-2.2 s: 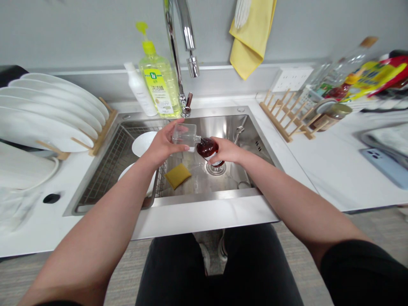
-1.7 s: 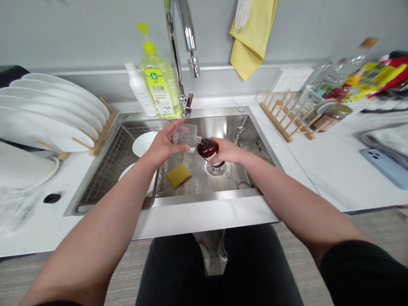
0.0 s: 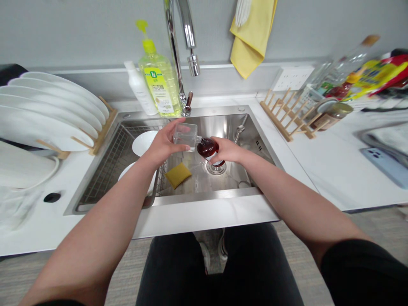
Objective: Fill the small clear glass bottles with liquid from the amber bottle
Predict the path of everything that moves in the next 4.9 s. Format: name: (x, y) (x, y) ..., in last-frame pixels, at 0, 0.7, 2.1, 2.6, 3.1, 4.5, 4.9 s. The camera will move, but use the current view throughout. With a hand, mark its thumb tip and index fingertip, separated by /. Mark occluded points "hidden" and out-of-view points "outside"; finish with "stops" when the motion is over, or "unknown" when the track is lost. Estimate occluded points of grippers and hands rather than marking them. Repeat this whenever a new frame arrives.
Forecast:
small clear glass bottle: (186, 136) (186, 136) (186, 136) (185, 136) (184, 135) (189, 128) (190, 126)
left hand: (192, 150)/(186, 120) (192, 150)/(186, 120) (192, 151)/(186, 118) (191, 150)/(187, 118) (189, 150)/(186, 115) (194, 142)/(193, 108) (194, 142)/(194, 107)

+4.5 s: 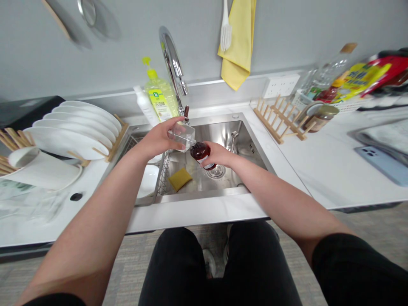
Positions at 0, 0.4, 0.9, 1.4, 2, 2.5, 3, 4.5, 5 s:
small clear glass bottle: (182, 136) (183, 135) (184, 134) (186, 133) (190, 130) (192, 127) (190, 127) (144, 191) (150, 193)
amber bottle with white label: (201, 155) (201, 155) (201, 155) (201, 155) (202, 153) (202, 153) (202, 153) (210, 152) (275, 225)
left hand: (187, 148)/(186, 120) (186, 148)/(186, 119) (185, 147)/(188, 118) (187, 148)/(192, 116) (190, 144)/(195, 113) (191, 142)/(198, 111) (190, 142)/(196, 111) (151, 202)/(135, 182) (156, 206)/(143, 182)
right hand: (201, 166)/(197, 152) (201, 166)/(196, 152) (200, 167)/(195, 151) (199, 167)/(195, 152) (199, 165)/(195, 150) (199, 165)/(195, 149) (198, 165)/(194, 149) (205, 166)/(208, 143) (259, 234)/(258, 189)

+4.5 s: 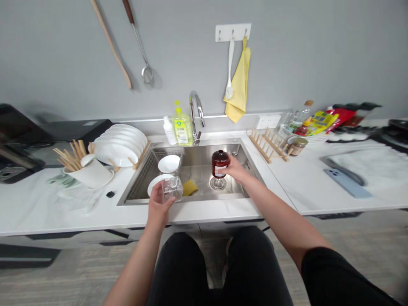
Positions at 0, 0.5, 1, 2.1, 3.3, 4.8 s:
small clear glass bottle: (171, 189) (177, 189) (179, 189) (207, 231) (200, 213) (216, 269)
amber bottle with white label: (220, 164) (257, 200) (254, 205) stops
small clear bottle stopper: hidden hidden hidden hidden (83, 228) (199, 282)
left hand: (177, 196)/(165, 183) (181, 198)/(170, 183) (182, 199)/(174, 181) (207, 256)/(196, 211) (91, 227)/(90, 218) (198, 289)/(210, 262)
right hand: (215, 174)/(217, 159) (250, 214)/(251, 189) (249, 219)/(249, 195) (204, 258)/(209, 216) (198, 233)/(202, 206) (212, 300)/(216, 252)

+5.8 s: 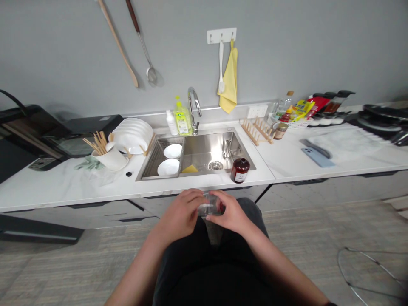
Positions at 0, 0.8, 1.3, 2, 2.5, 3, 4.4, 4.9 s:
small clear glass bottle: (210, 206) (209, 208) (193, 197) (107, 184) stops
amber bottle with white label: (240, 170) (240, 170) (240, 170) (240, 170) (240, 170) (240, 170) (235, 170) (221, 170)
black bottle cap: (129, 173) (129, 173) (129, 173) (129, 173) hidden hidden (235, 157) (220, 162)
left hand: (198, 210)/(210, 201) (200, 211)/(206, 206) (191, 207)/(186, 187) (121, 184)/(97, 184) (136, 174)/(135, 173) (139, 173)/(135, 175) (236, 160)/(234, 156) (221, 165)/(222, 161)
right hand: (206, 218)/(207, 195) (208, 221)/(208, 198) (201, 209)/(203, 184) (209, 202)/(206, 186) (229, 202)/(227, 203) (242, 197)/(239, 194) (227, 177)/(237, 159) (213, 178)/(221, 161)

